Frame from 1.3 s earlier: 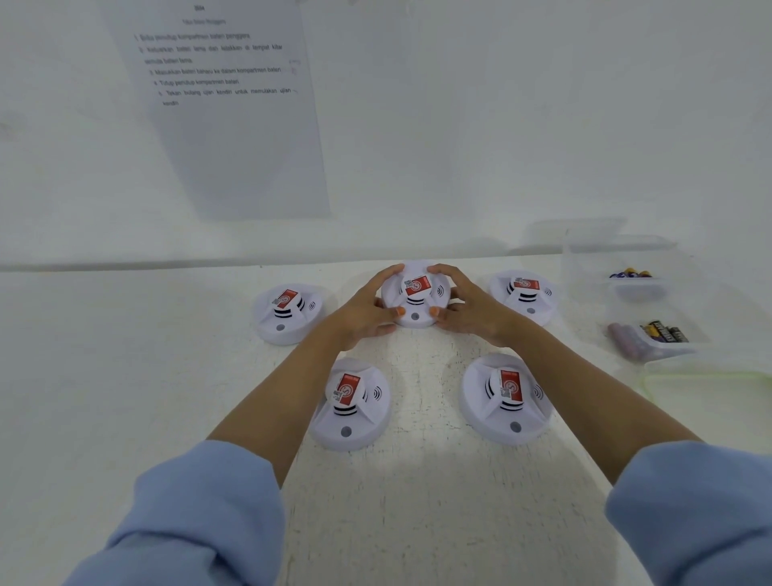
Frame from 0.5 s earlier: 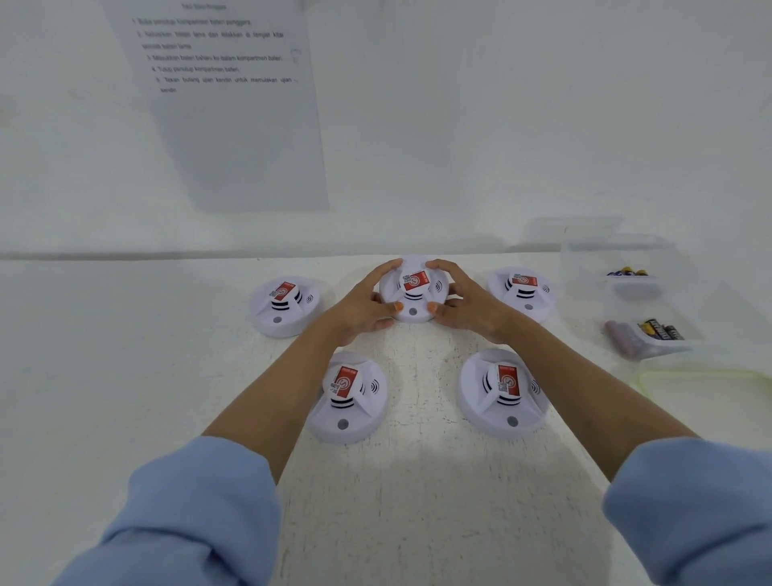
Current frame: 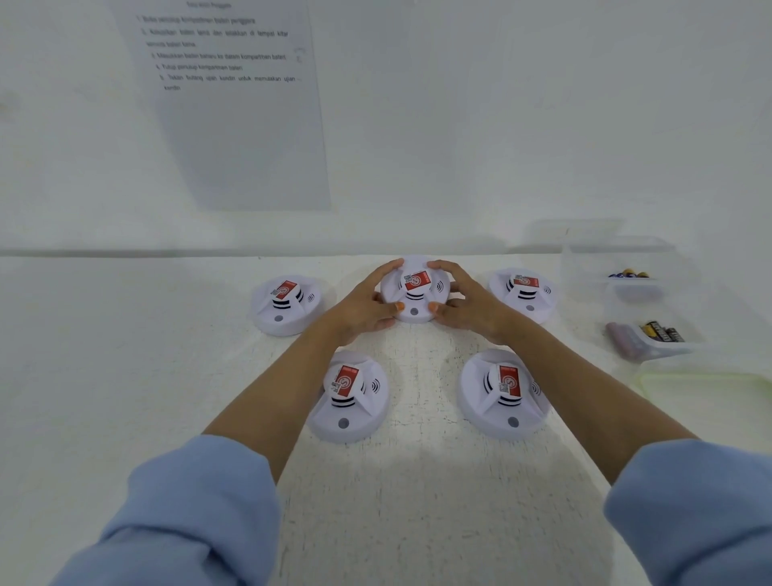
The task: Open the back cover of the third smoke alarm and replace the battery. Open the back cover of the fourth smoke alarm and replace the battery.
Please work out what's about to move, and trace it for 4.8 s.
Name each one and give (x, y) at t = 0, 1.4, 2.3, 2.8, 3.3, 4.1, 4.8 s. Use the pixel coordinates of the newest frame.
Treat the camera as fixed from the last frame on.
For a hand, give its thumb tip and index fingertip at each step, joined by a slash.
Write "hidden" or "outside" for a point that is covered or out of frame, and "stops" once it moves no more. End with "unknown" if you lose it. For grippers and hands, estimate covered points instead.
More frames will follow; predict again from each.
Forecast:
white smoke alarm with red label: (347, 395) (354, 382) (503, 302) (635, 261) (626, 256) (627, 268) (628, 275)
white plastic back cover plate: hidden hidden hidden hidden (660, 256) (662, 266) (658, 274)
left hand: (406, 307)/(404, 266) (340, 415)/(338, 348) (506, 353)/(486, 265) (677, 322)/(636, 224) (668, 312)/(635, 216) (690, 313)/(640, 231) (686, 322)/(656, 242)
right hand: (428, 305)/(427, 270) (349, 434)/(372, 346) (514, 366)/(519, 275) (730, 242)/(669, 217) (670, 262)/(651, 243) (657, 295)/(641, 236) (664, 312)/(635, 254)

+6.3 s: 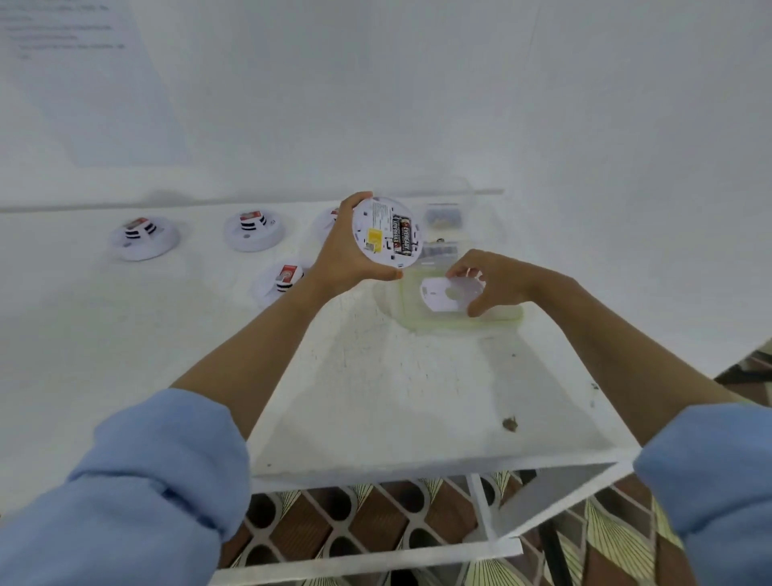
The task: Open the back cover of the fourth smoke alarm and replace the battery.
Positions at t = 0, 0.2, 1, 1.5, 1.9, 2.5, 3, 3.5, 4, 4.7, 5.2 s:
white smoke alarm with red label: (387, 231) (389, 248) (419, 196) (412, 182) (412, 181) (411, 183) (418, 182) (416, 180) (400, 176) (399, 175) (406, 172)
black AA battery: (407, 234) (410, 251) (441, 200) (434, 184) (445, 173) (463, 240) stops
black AA battery: (397, 233) (400, 249) (432, 198) (424, 183) (430, 182) (428, 184) (433, 185) (433, 170) (477, 244) stops
left hand: (402, 276)/(373, 203) (403, 297)/(372, 218) (437, 238)/(409, 171) (426, 220)/(400, 162) (424, 217)/(400, 157) (425, 220)/(399, 160) (435, 216)/(408, 155) (432, 216)/(405, 158) (412, 213)/(387, 153) (413, 206)/(387, 155) (419, 207)/(394, 153)
right hand: (468, 313)/(450, 278) (448, 276)/(446, 246) (435, 206)/(426, 182) (427, 195)/(420, 174) (441, 197)/(443, 160) (439, 175)/(439, 169) (423, 185)/(435, 172) (433, 172)/(440, 155) (460, 213)/(458, 210) (425, 210)/(425, 208) (414, 168)/(417, 167)

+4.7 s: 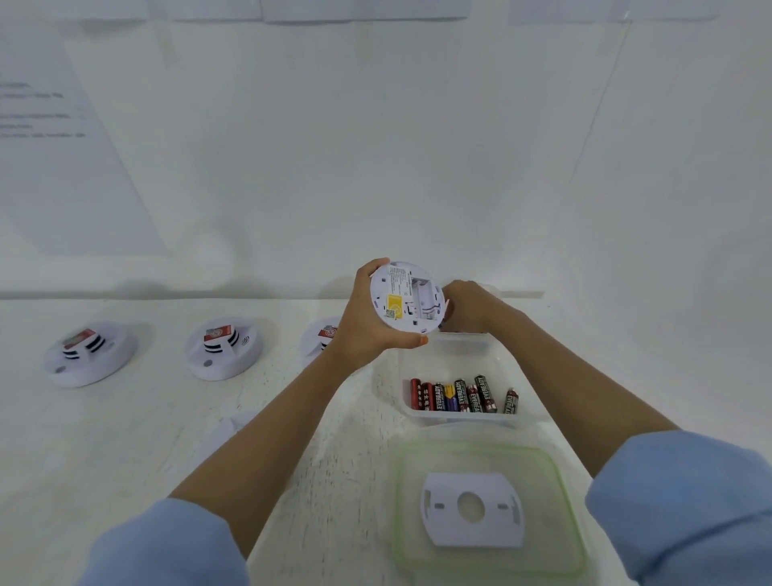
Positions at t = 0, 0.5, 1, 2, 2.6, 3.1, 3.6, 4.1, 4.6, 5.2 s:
white smoke alarm with red label: (408, 297) (416, 298) (420, 303) (406, 291) (405, 299) (413, 302) (411, 298) (407, 352) (397, 422) (395, 402)
white plastic back cover plate: (472, 509) (472, 509) (472, 509) (472, 509) (472, 509) (472, 509) (472, 509) (472, 509) (467, 504) (517, 449)
blue and yellow AA battery: hidden (433, 300) (437, 307) (417, 291) (416, 300) (425, 304) (422, 298) (422, 355) (414, 424) (411, 403)
blue and yellow AA battery: hidden hidden hidden hidden (440, 283) (434, 285) (435, 299) (435, 358) (429, 424) (425, 406)
left hand: (424, 343)/(393, 268) (432, 349)/(401, 269) (441, 359)/(408, 270) (419, 340)/(391, 264) (419, 348)/(391, 273) (428, 353)/(398, 271) (435, 349)/(398, 269) (426, 414)/(393, 314) (417, 491)/(378, 381) (412, 465)/(379, 361)
right hand: (443, 325)/(442, 325) (426, 297)/(432, 294) (436, 328)/(433, 296) (440, 330)/(456, 321) (440, 287)/(432, 265) (427, 289)/(431, 263) (431, 284)/(422, 284) (449, 367)/(454, 309) (481, 541)/(457, 455) (524, 485)/(506, 417)

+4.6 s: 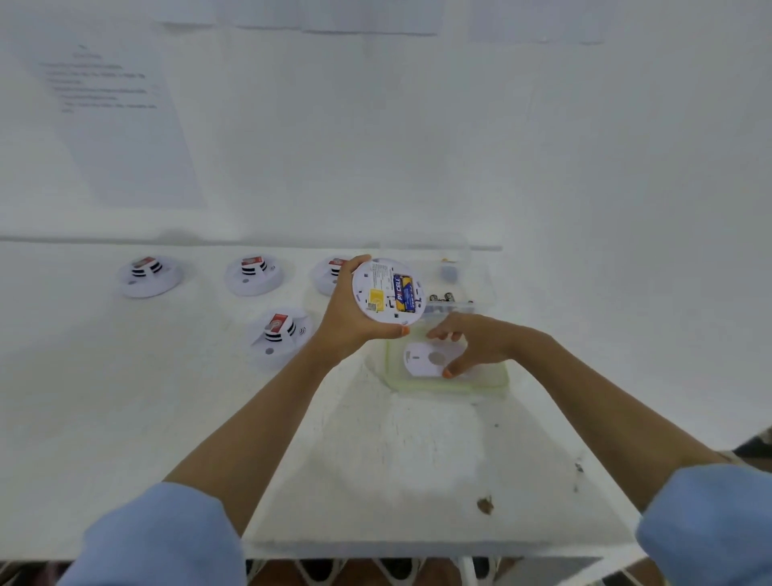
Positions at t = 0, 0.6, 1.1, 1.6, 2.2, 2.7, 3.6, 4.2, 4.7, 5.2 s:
white smoke alarm with red label: (388, 292) (387, 283) (413, 240) (419, 238) (420, 239) (420, 239) (403, 229) (252, 262) (166, 307) (144, 318)
white plastic back cover plate: (434, 358) (466, 313) (416, 237) (421, 233) (422, 236) (421, 238) hidden hidden hidden hidden
left hand: (401, 336)/(376, 267) (398, 324)/(376, 257) (426, 271)/(411, 216) (432, 270)/(412, 216) (432, 275)/(412, 216) (433, 274)/(411, 218) (416, 265)/(393, 189) (242, 282)/(239, 237) (158, 322)/(159, 278) (141, 331)/(140, 287)
right hand: (442, 374)/(429, 332) (469, 330)/(460, 298) (420, 260)/(412, 220) (425, 252)/(412, 215) (423, 254)/(411, 214) (421, 255)/(414, 223) (396, 225)/(394, 216) (261, 261)/(271, 237) (146, 321)/(187, 278) (105, 327)/(176, 293)

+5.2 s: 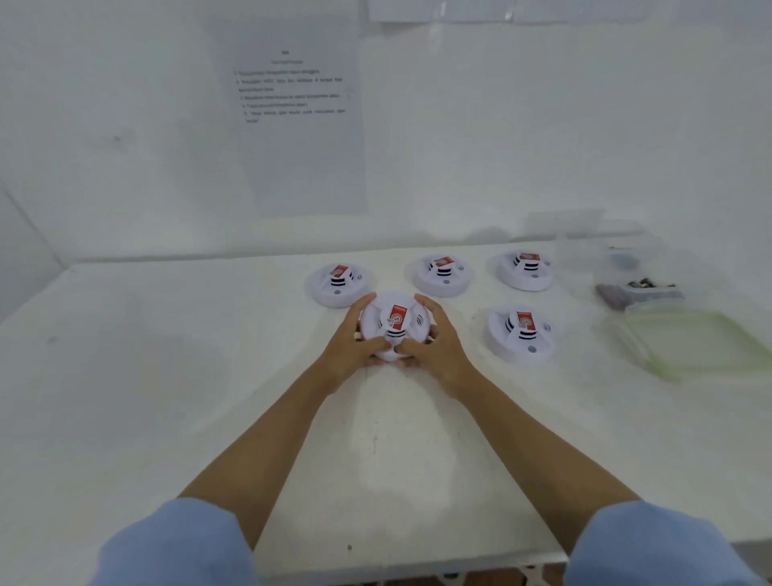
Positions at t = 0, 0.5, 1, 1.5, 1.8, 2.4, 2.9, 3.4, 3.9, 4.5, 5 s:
left hand: (395, 339)/(377, 294) (392, 338)/(377, 295) (388, 340)/(377, 295) (382, 335)/(375, 297) (375, 336)/(378, 301) (374, 334)/(377, 300) (373, 335)/(377, 303) stops
right hand: (387, 336)/(410, 298) (384, 336)/(412, 299) (396, 342)/(410, 299) (407, 340)/(405, 303) stops

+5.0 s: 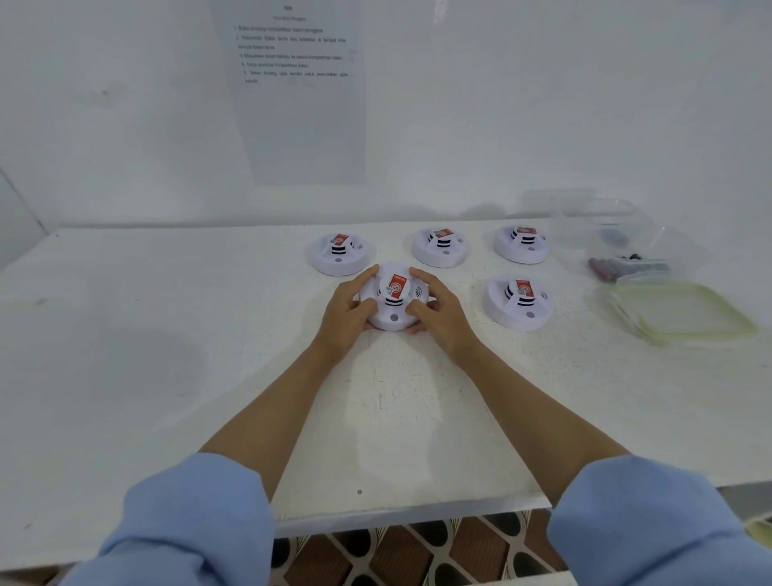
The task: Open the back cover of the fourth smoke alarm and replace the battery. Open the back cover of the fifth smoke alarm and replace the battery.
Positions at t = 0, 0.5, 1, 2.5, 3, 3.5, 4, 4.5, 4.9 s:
white smoke alarm with red label: (340, 253) (340, 253) (340, 253) (392, 222) (505, 221) (578, 214) (629, 183) (635, 187) (632, 196)
left hand: (371, 298)/(374, 267) (379, 300)/(376, 274) (356, 282)/(346, 255) (386, 257)/(381, 209) (510, 257)/(479, 204) (569, 249)/(547, 186) (648, 221)/(606, 165) (654, 222)/(615, 169) (639, 236)/(617, 170)
right hand: (408, 305)/(410, 272) (407, 307)/(407, 281) (398, 259)/(412, 229) (395, 249)/(399, 202) (512, 251)/(502, 198) (581, 244)/(576, 185) (658, 179)/(631, 168) (637, 201)/(623, 185) (635, 209)/(626, 187)

